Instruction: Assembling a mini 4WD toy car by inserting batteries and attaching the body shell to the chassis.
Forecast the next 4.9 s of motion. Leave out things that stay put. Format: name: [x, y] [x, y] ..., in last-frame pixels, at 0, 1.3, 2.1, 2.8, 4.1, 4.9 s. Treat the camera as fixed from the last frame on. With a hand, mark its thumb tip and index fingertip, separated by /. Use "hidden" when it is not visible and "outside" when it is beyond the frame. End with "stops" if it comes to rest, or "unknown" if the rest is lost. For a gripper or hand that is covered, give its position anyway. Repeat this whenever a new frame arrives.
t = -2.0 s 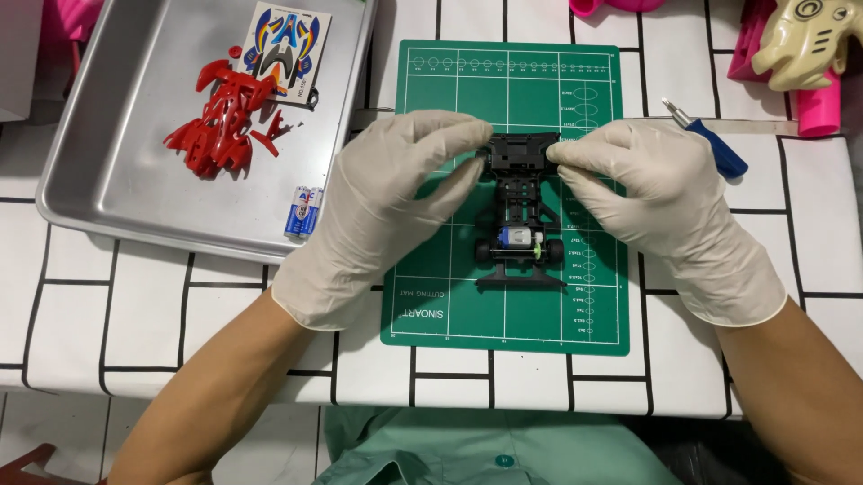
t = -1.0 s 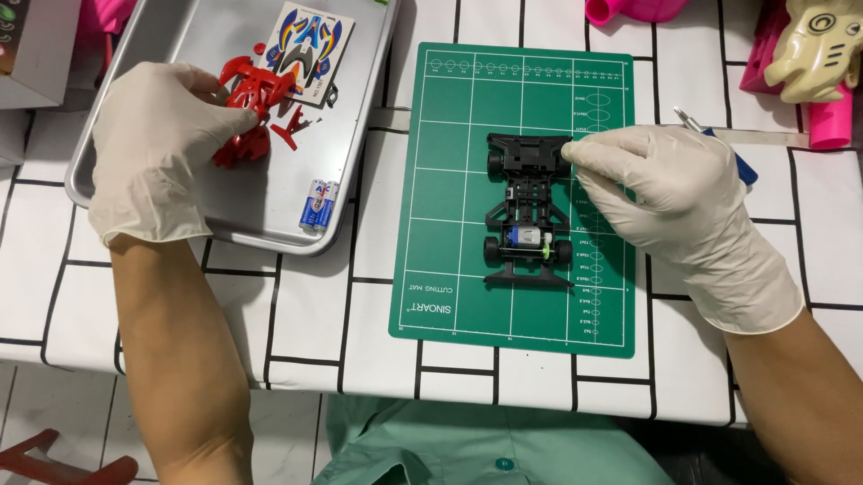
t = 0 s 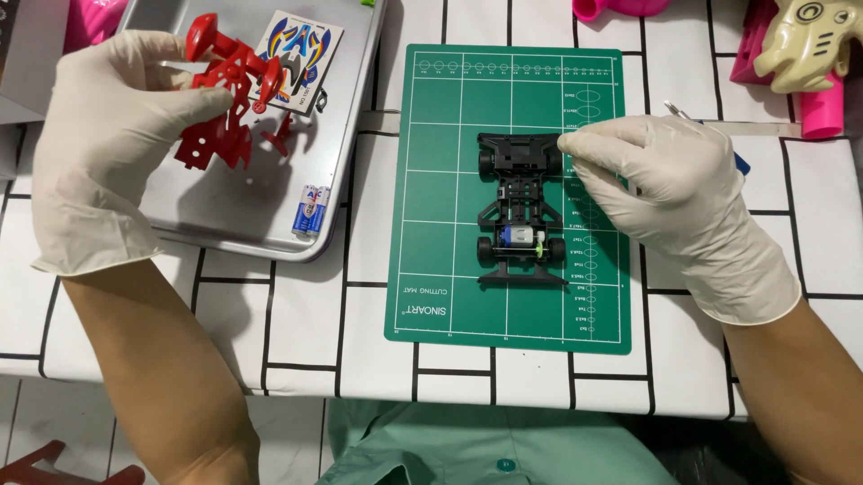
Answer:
red car body shell: [224, 94] [506, 178] [520, 200] [522, 202] [524, 186] [521, 197]
black car chassis: [522, 209] [522, 209] [522, 209] [522, 209] [519, 191] [517, 196]
left hand: [228, 94]/[209, 58] [497, 176]/[473, 181] [498, 184]/[501, 182] [485, 180]/[489, 110] [521, 179]/[510, 130] [523, 194]/[510, 137]
right hand: [581, 142]/[567, 144] [535, 253]/[556, 99] [553, 267]/[530, 150] [553, 260]/[538, 135] [544, 240]/[540, 147] [543, 254]/[535, 162]

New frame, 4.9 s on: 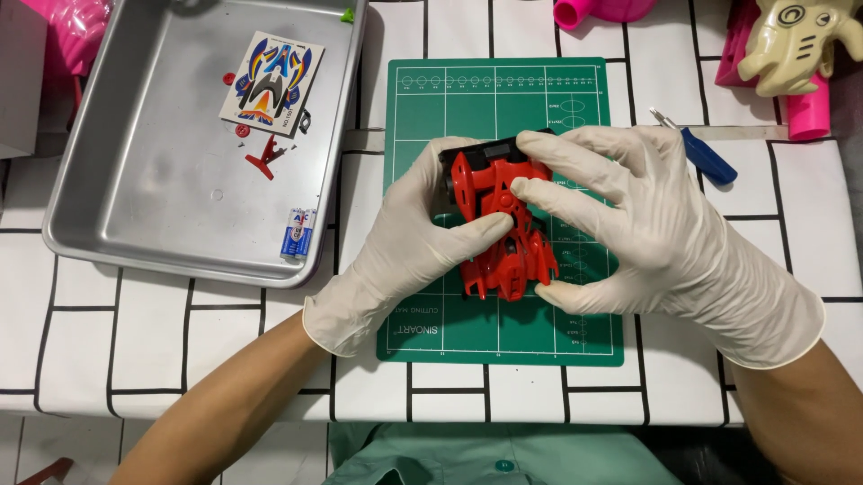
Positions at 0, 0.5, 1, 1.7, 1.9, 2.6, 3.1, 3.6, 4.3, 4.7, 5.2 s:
red car body shell: [504, 222] [505, 223] [497, 221] [502, 211] [503, 212] [509, 213] [512, 209] [506, 202] stops
small black body clip: [305, 121] [305, 121] [305, 121] [305, 121] [305, 121] [305, 121] [305, 121] [305, 121] [305, 121] [308, 116] [394, 133]
left hand: [507, 217]/[492, 158] [510, 227]/[496, 162] [509, 227]/[493, 165] [511, 223]/[447, 103] [509, 222]/[459, 113] [505, 256]/[517, 221] [508, 250]/[518, 220] [506, 246]/[514, 214] [288, 121]/[284, 100] [301, 127]/[298, 118] [390, 129]/[390, 123]
right hand: [532, 272]/[518, 184] [535, 270]/[520, 187] [520, 259]/[518, 183] [534, 264]/[509, 182] [535, 262]/[505, 190] [533, 267]/[508, 187] [513, 262]/[505, 191] [515, 256]/[504, 188] [523, 260]/[506, 187] [522, 257]/[507, 190] [525, 220]/[523, 167]

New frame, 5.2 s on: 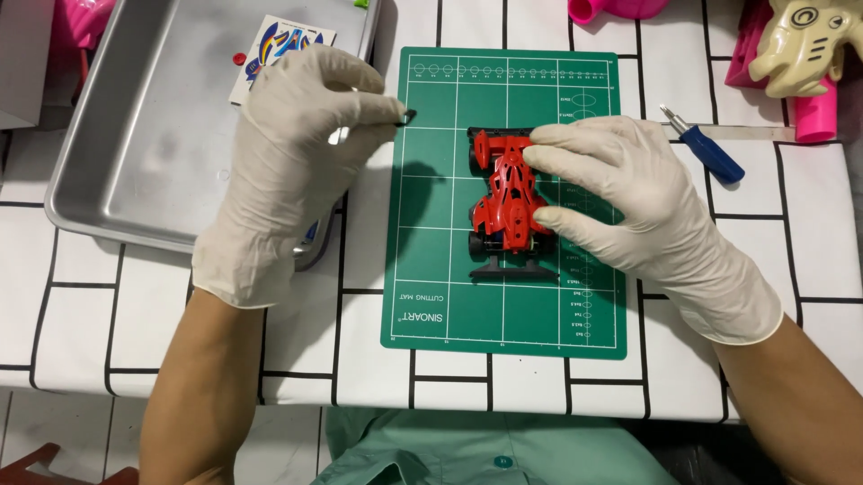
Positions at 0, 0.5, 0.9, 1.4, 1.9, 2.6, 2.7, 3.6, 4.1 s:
small black body clip: [407, 116] [513, 195] hidden hidden hidden hidden hidden hidden hidden
left hand: [401, 114]/[401, 108] [500, 192]/[495, 197] [517, 200]/[506, 205] [517, 224]/[524, 151] [514, 232]/[523, 163] [513, 222]/[518, 150] stops
right hand: [532, 210]/[532, 157] [516, 205]/[524, 193] [527, 198]/[524, 193] [537, 218]/[527, 224] [555, 219]/[524, 244] [509, 233]/[499, 245] [508, 235]/[501, 236] [506, 234]/[503, 223] [507, 235]/[509, 240]

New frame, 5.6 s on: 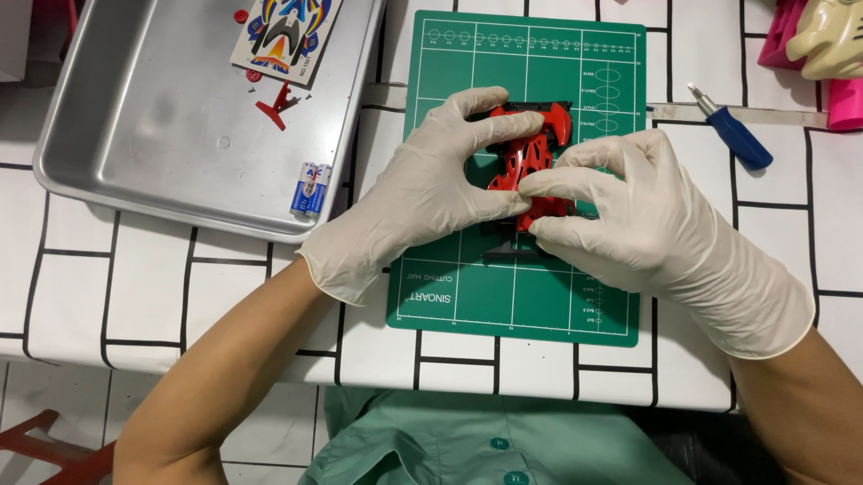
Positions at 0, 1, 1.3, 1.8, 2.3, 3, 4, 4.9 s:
left hand: [526, 205]/[537, 125] [527, 207]/[537, 126] [527, 207]/[536, 127] [526, 207]/[537, 126] [526, 205]/[536, 124] [526, 203]/[538, 123] [525, 205]/[536, 123] [486, 117]/[490, 67]
right hand: [531, 208]/[541, 227] [534, 209]/[545, 228] [530, 211]/[541, 226] [532, 221]/[542, 227] [535, 210]/[544, 229] [524, 238]/[546, 226] [529, 230]/[548, 223] [606, 143]/[590, 127]

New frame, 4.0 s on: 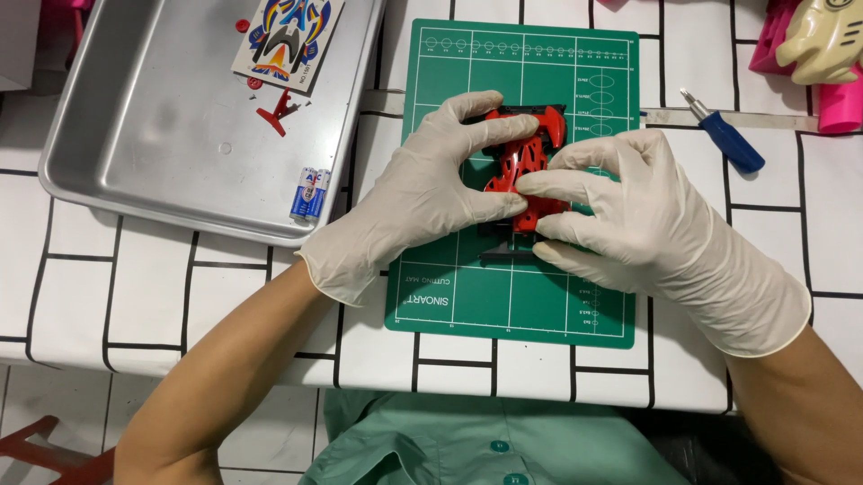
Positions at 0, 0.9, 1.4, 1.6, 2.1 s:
left hand: [520, 207]/[530, 127] [480, 121]/[483, 72] [249, 12]/[271, 2] [278, 84]/[289, 76] [297, 81]/[302, 69]
right hand: [524, 232]/[542, 224] [598, 146]/[582, 130] [601, 142]/[591, 125] stops

